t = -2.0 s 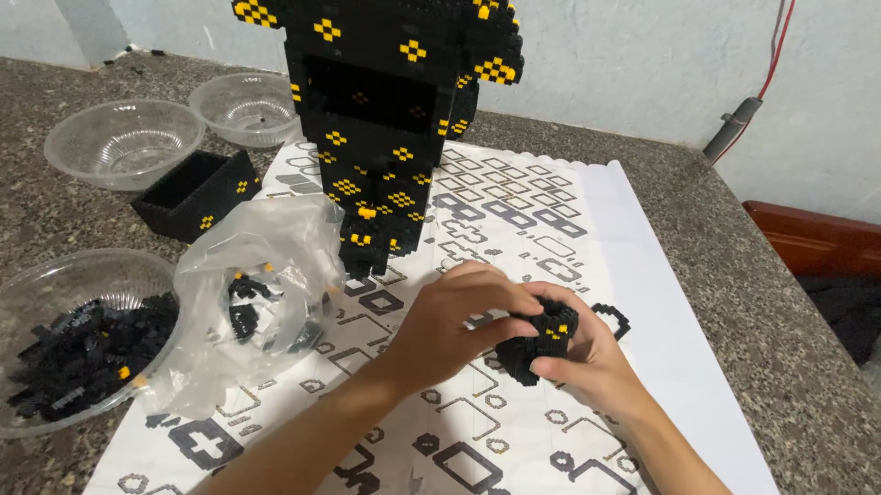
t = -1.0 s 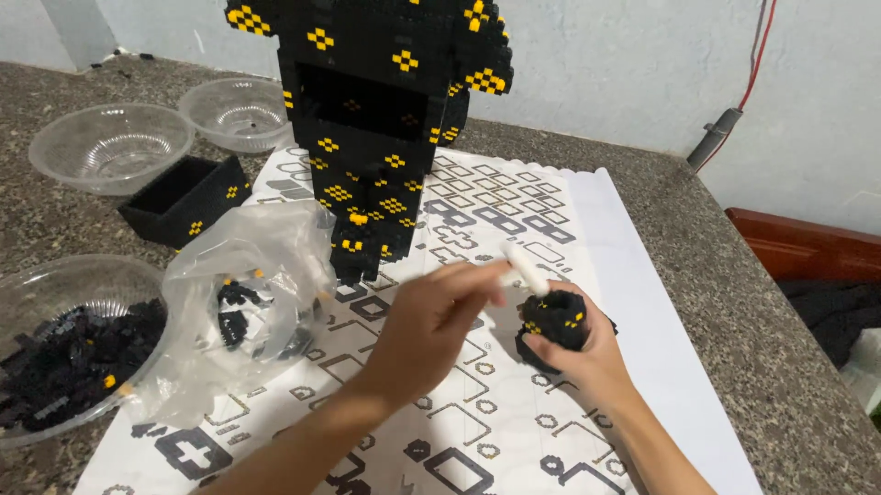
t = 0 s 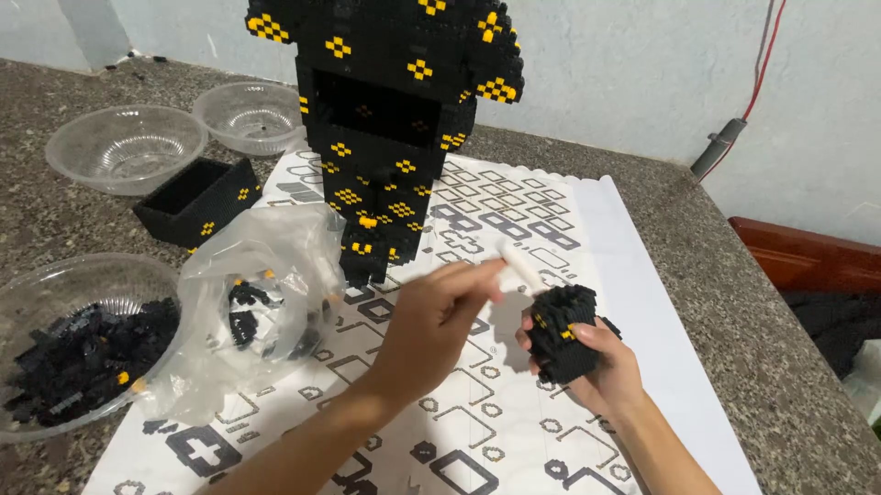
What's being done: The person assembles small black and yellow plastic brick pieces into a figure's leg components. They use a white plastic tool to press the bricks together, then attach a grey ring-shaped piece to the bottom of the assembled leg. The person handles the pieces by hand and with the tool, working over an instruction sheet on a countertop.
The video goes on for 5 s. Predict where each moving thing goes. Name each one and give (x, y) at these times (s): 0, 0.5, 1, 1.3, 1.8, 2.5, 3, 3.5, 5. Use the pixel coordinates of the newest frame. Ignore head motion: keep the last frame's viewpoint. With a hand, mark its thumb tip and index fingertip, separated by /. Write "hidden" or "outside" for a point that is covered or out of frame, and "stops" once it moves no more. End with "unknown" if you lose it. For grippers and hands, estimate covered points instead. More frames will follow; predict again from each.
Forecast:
black and yellow brick limb assembly: (562, 333) (555, 331) (552, 329) (552, 326) (551, 320) (555, 320) (531, 330) (515, 309) (502, 310)
white plastic hammer tool: (520, 268) (530, 275) (534, 299) (514, 270) (516, 285) (530, 296) (466, 290) hidden (459, 300)
left hand: (494, 283)/(504, 306) (502, 298)/(522, 295) (510, 313)/(505, 341) (491, 284)/(510, 282) (501, 305)/(507, 328) (510, 317)/(507, 342) (431, 300)/(464, 283) (500, 338)/(498, 265) (386, 246)/(387, 219)
right hand: (576, 331)/(536, 299) (566, 328)/(530, 296) (550, 327)/(539, 299) (547, 320)/(540, 305) (529, 336)/(544, 290) (527, 346)/(562, 285) (546, 339)/(525, 283) (544, 299)/(512, 289) (513, 332)/(524, 271)

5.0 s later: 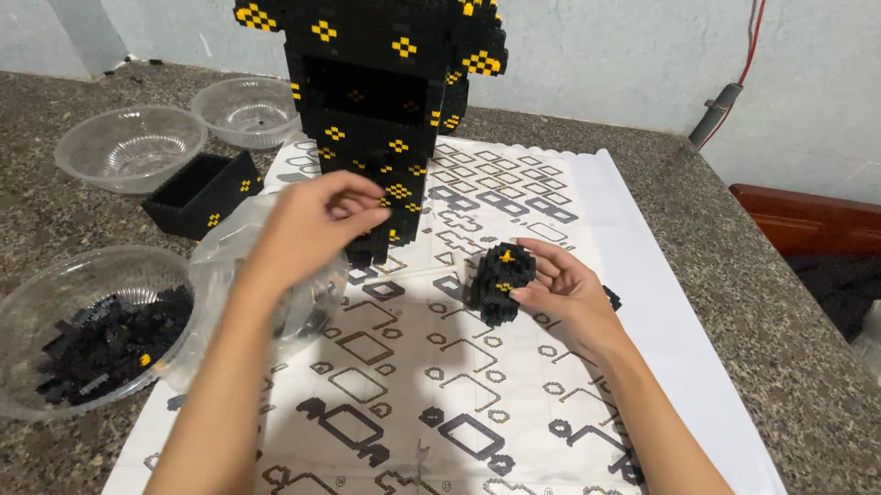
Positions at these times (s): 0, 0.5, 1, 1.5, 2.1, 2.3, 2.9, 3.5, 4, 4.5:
black and yellow brick limb assembly: (501, 282) (505, 276) (509, 275) (510, 276) (511, 275) stops
black and yellow brick limb assembly: (368, 245) (370, 235) (457, 275) stops
clear plastic bag of bricks: (262, 292) (262, 292) (262, 292) (262, 292) (239, 273) stops
left hand: (383, 222)/(382, 197) (368, 254)/(367, 198) (460, 298)/(462, 232) (460, 300)/(459, 235) (325, 274)/(328, 247) (387, 269)/(400, 218) (450, 309)/(452, 231) (440, 309)/(447, 234) stops
right hand: (512, 301)/(521, 243) (515, 296)/(526, 237) (518, 296)/(525, 238) (517, 297)/(523, 240) (521, 299)/(527, 244) (524, 294)/(531, 245) (524, 294)/(531, 246) (532, 290)/(536, 248) (537, 296)/(536, 261) (536, 293)/(534, 264)

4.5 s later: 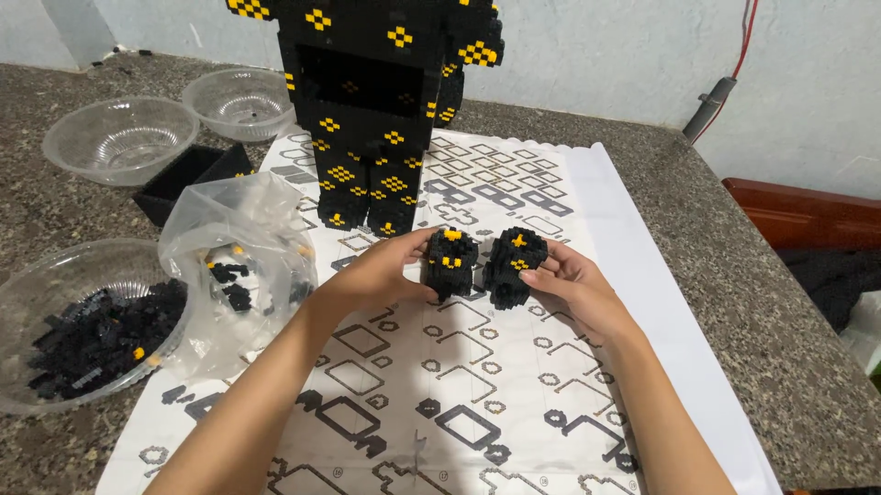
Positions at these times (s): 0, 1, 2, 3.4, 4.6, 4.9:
black and yellow brick limb assembly: (513, 267) (514, 267) (513, 267) (530, 294) (552, 329) (555, 312)
left hand: (431, 302)/(439, 231) (431, 301)/(438, 232) (439, 294)/(435, 237) (506, 287)/(516, 262) (517, 319)/(533, 283) (527, 301)/(540, 265)
right hand: (532, 285)/(529, 256) (528, 288)/(526, 255) (530, 287)/(527, 255) (522, 285)/(505, 262) (541, 297)/(519, 301) (537, 281)/(520, 261)

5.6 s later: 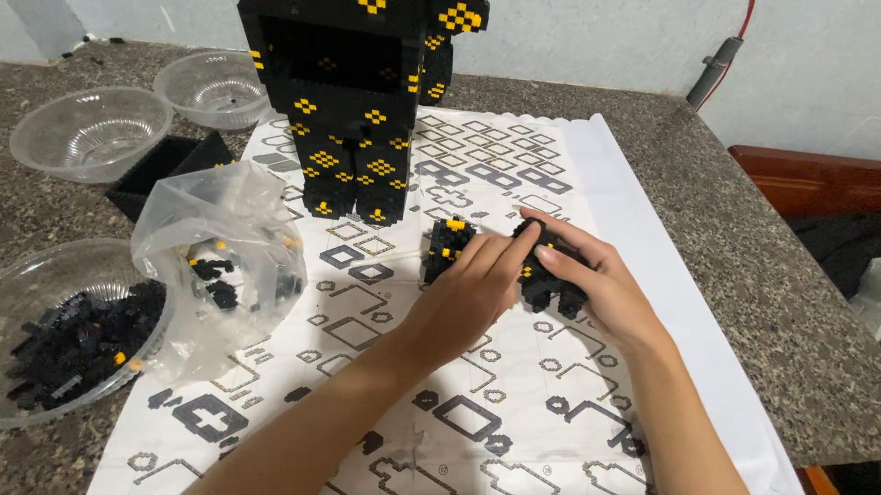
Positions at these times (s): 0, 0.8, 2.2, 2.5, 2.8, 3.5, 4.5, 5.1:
black and yellow brick limb assembly: (548, 271) (540, 278) (547, 266) (542, 265) (539, 262) (534, 261) stops
left hand: (505, 269)/(538, 230) (532, 301)/(542, 238) (517, 284)/(530, 249) (517, 290)/(525, 239) (515, 286)/(523, 242) (506, 278)/(523, 246) (501, 262)/(511, 259) (505, 263)/(512, 258)
right hand: (536, 248)/(527, 207) (550, 314)/(541, 223) (524, 307)/(528, 221) (521, 297)/(530, 210) (521, 286)/(527, 216) (521, 281)/(523, 221) (517, 280)/(521, 219) (517, 274)/(521, 218)

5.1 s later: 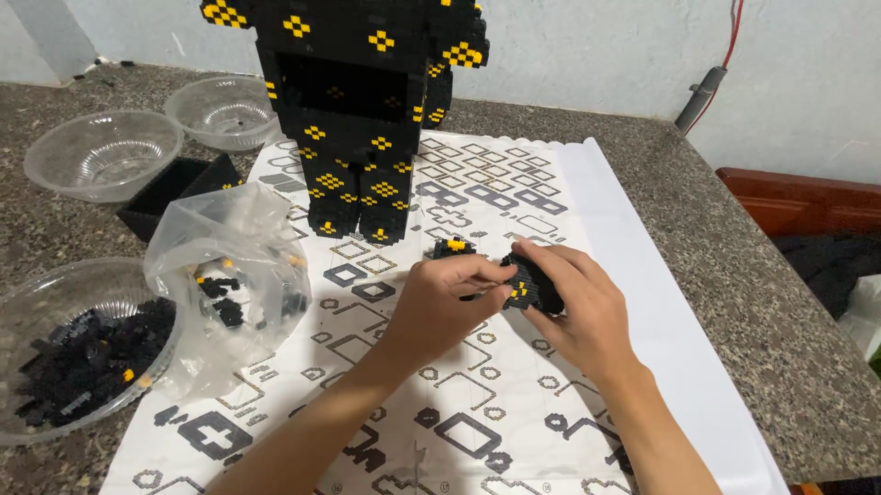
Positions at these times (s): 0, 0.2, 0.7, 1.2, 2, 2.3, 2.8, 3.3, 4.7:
black and yellow brick limb assembly: (531, 283) (531, 285) (528, 284) (546, 273) (542, 282) (545, 288) (549, 289) (547, 289) (546, 319)
dark ring of bricks: hidden hidden hidden (444, 217) (428, 221) (423, 220) (420, 230) hidden (381, 285)
left hand: (507, 286)/(513, 282) (508, 285)/(513, 284) (494, 283)/(505, 255) (443, 238)/(448, 197) (427, 238)/(440, 204) (426, 235)/(434, 202) (432, 247)/(429, 218) (404, 269)/(407, 254) (508, 318)/(535, 281)
right hand: (518, 296)/(522, 243) (516, 298)/(522, 246) (512, 289)/(523, 245) (539, 284)/(551, 233) (564, 298)/(539, 242) (577, 305)/(551, 250) (566, 325)/(553, 245) (545, 307)/(535, 262) (530, 321)/(519, 308)

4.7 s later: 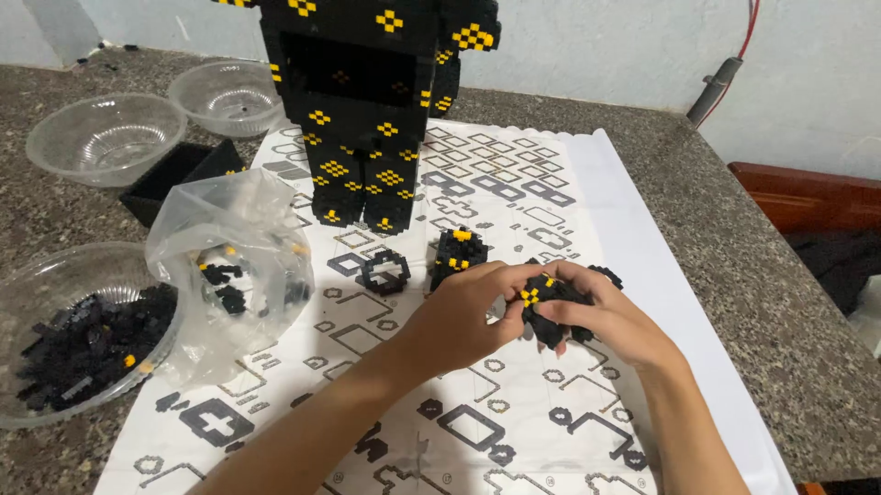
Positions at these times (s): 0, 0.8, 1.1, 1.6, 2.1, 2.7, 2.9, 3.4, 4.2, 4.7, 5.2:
black and yellow brick limb assembly: (553, 308) (551, 304) (549, 302) (546, 308) (541, 309) (543, 315) (545, 315) (539, 312) (532, 284) (566, 238) (562, 234)
small black brick piece: hidden hidden hidden hidden hidden hidden hidden hidden (496, 250) (445, 205) (460, 235)
left hand: (514, 307)/(542, 269) (515, 290)/(540, 262) (517, 284)/(533, 286) (511, 291)/(521, 309) (513, 292)/(530, 265) (514, 296)/(538, 266) (509, 304)/(530, 275) (509, 291)/(535, 268) (501, 262)/(507, 233) (438, 228)/(448, 184) (461, 256)/(468, 243)
right hand: (536, 310)/(525, 297) (532, 309)/(526, 292) (533, 315)/(526, 292) (530, 318)/(521, 299) (524, 320)/(520, 296) (524, 326)/(516, 299) (529, 326)/(520, 299) (518, 321)/(520, 300) (518, 319)/(522, 256) (559, 247)/(578, 217) (544, 245)/(608, 204)

